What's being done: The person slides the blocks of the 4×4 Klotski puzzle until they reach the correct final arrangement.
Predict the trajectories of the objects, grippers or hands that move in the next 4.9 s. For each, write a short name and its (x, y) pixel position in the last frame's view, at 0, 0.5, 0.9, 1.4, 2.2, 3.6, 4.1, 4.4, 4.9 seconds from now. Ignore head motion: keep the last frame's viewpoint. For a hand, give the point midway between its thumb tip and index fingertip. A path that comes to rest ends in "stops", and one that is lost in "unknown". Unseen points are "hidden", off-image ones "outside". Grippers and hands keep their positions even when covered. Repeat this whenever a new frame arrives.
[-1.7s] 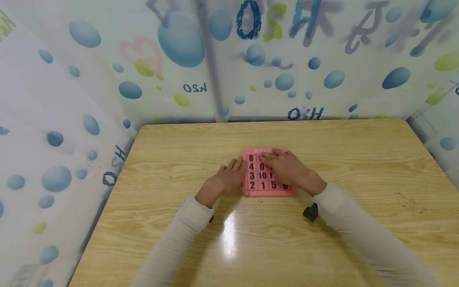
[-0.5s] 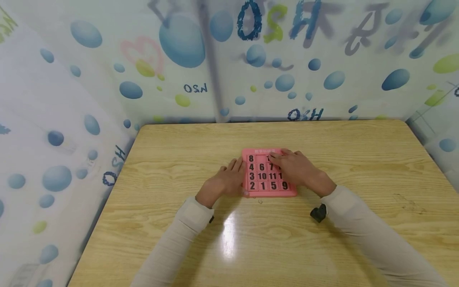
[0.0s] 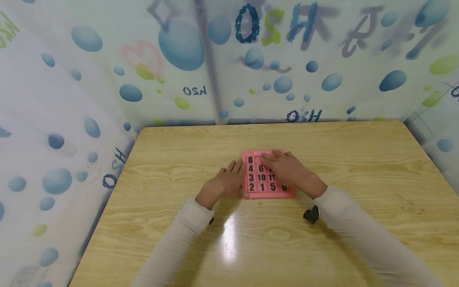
pink number 8 tile: (250, 160) (251, 160) (255, 160) (259, 160) stops
right hand: (261, 165) (251, 167) (255, 166) (260, 166) (249, 178) (251, 181) (251, 185) (251, 182) (250, 178)

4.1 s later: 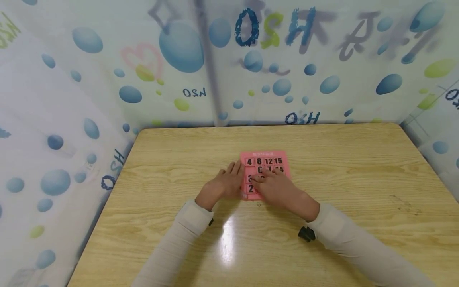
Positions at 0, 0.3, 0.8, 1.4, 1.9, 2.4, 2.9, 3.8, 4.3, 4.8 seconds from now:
pink number 3 tile: (250, 179) (250, 175) (250, 170) stops
pink number 2 tile: (251, 189) (251, 189) (251, 189) (251, 188) (251, 187) (250, 183) (251, 180) stops
pink number 1 tile: (262, 189) (262, 189) (262, 189) hidden hidden hidden hidden (261, 189) (252, 189) (251, 189)
right hand: (251, 186) (250, 183) (249, 180) (250, 196) (250, 196) (250, 192) (251, 190) (260, 197) (250, 199) (266, 194)

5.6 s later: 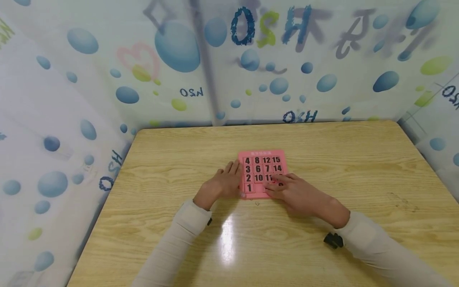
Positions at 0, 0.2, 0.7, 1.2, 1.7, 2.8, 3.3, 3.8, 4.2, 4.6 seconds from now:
pink number 9 tile: (281, 186) (281, 186) (281, 186) (281, 187) (279, 187) (270, 187) stops
right hand: (269, 196) (266, 196) (263, 195) (285, 191) (282, 193) (277, 189) (282, 185) stops

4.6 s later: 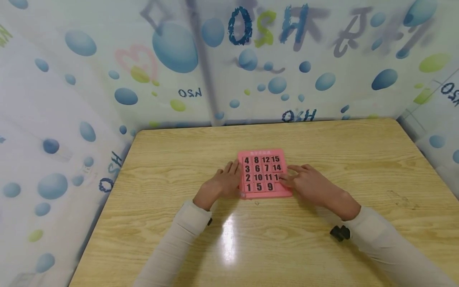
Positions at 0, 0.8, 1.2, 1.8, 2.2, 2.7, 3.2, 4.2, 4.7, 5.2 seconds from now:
pink number 14 tile: (277, 167) (277, 167) (276, 168) (277, 169) (277, 173) (278, 177) (278, 177) (278, 177) hidden hidden
right hand: (281, 183) (282, 190) (281, 180) (277, 176) (278, 178) (279, 182) (272, 170) (270, 176) (264, 171) (261, 170)

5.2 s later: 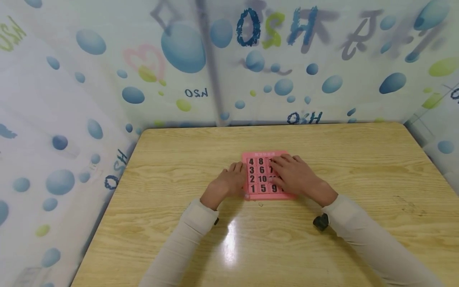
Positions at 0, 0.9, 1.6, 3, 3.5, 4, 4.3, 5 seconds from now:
pink number 4 tile: (251, 161) (251, 161) (251, 161) (255, 162) (261, 161) stops
right hand: (265, 171) (265, 171) (259, 171) (250, 171) (256, 171) (248, 179) (247, 178) (246, 171)

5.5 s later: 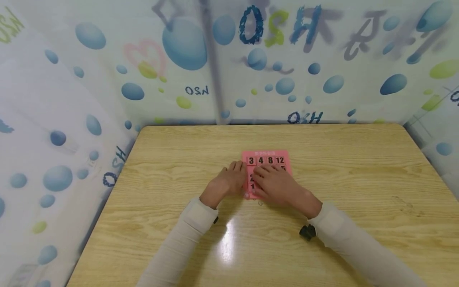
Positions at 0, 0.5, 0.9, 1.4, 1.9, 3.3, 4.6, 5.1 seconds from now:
pink number 1 tile: (252, 187) (252, 187) (252, 187) (252, 187) (253, 187) (252, 178) stops
right hand: (249, 183) (248, 183) (248, 179) (248, 184) (249, 195) (257, 194) (258, 197) (260, 197)

